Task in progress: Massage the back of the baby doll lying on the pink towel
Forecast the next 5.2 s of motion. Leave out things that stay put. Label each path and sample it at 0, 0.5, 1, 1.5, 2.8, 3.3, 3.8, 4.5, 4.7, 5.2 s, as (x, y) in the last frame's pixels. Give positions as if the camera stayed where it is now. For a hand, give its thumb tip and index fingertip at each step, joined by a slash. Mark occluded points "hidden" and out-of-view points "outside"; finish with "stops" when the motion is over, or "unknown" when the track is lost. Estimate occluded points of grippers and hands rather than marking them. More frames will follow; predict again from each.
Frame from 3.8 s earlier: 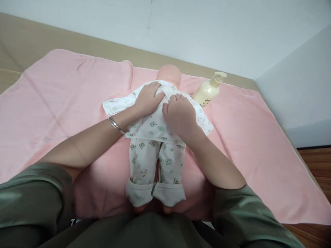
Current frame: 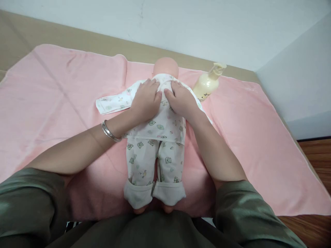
left hand: (161, 91)/(164, 84) (158, 86)/(162, 85) (161, 91)/(164, 87) (158, 88)/(161, 82) (159, 87)/(160, 88) (162, 89)/(161, 93) (161, 90)/(164, 87) (165, 96)/(166, 85) (159, 86)/(161, 89) (159, 86)/(158, 81)
right hand: (166, 89)/(166, 87) (163, 95)/(163, 95) (165, 87)/(166, 86) (165, 87)/(164, 89) (163, 92)/(163, 92) (164, 87)/(165, 88) (166, 85)/(167, 88) (167, 84)/(168, 86) (164, 94)/(162, 96) (170, 84)/(169, 85)

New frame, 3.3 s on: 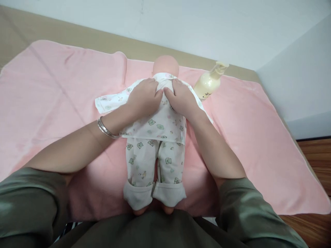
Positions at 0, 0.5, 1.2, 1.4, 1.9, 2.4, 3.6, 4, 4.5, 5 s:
left hand: (162, 89)/(161, 92) (161, 89)/(164, 86) (165, 95)/(166, 85) (159, 85)/(161, 88) (159, 86)/(158, 80) (163, 94)/(164, 87) (161, 92)/(164, 92) (157, 87)/(160, 86) (159, 87)/(161, 80) (157, 87)/(162, 82)
right hand: (164, 86)/(165, 87) (166, 84)/(167, 87) (168, 83)/(168, 85) (164, 93)/(163, 96) (171, 83)/(169, 84) (171, 85)/(170, 90) (167, 82)/(168, 85) (161, 92)/(164, 93) (166, 86)/(165, 84) (166, 86)/(165, 82)

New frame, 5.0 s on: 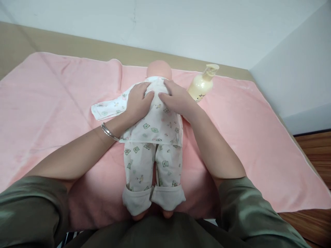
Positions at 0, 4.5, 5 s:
left hand: (151, 91)/(156, 86) (149, 91)/(153, 84) (170, 39)/(187, 39)

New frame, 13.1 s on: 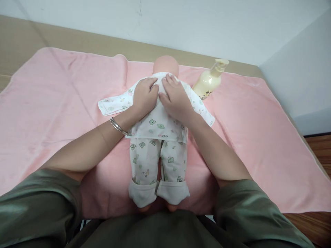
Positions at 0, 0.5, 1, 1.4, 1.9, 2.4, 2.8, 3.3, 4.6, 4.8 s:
left hand: (155, 86)/(162, 83) (154, 86)/(161, 83) (153, 87)/(161, 84) (153, 86)/(160, 82) (157, 86)/(161, 80) (158, 89)/(163, 82) (163, 93)/(165, 82) (158, 85)/(162, 80) stops
right hand: (162, 93)/(161, 79) (159, 96)/(158, 82) (158, 100)/(157, 84) (159, 100)/(160, 84) (164, 89)/(172, 77) (164, 93)/(170, 82) (169, 85)/(171, 81) (166, 94)/(164, 85) (165, 90)/(172, 79) (165, 89)/(172, 79)

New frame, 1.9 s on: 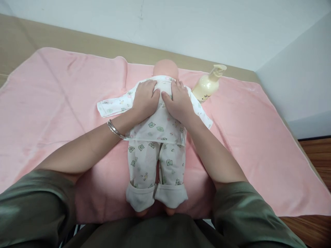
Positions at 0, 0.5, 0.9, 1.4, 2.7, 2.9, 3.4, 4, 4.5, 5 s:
left hand: (157, 89)/(161, 83) (158, 92)/(162, 85) (163, 95)/(165, 85) (158, 88)/(162, 83) (158, 90)/(159, 82) (159, 90)/(157, 82) (159, 89)/(159, 82) (159, 88)/(158, 81) (162, 98)/(162, 87) (161, 97)/(159, 85)
right hand: (163, 91)/(171, 80) (163, 96)/(169, 85) (168, 88)/(170, 84) (166, 97)/(164, 88) (164, 92)/(171, 82) (165, 92)/(172, 82) (165, 92)/(170, 82) (163, 100)/(170, 88) (167, 94)/(171, 84) (167, 93)/(173, 82)

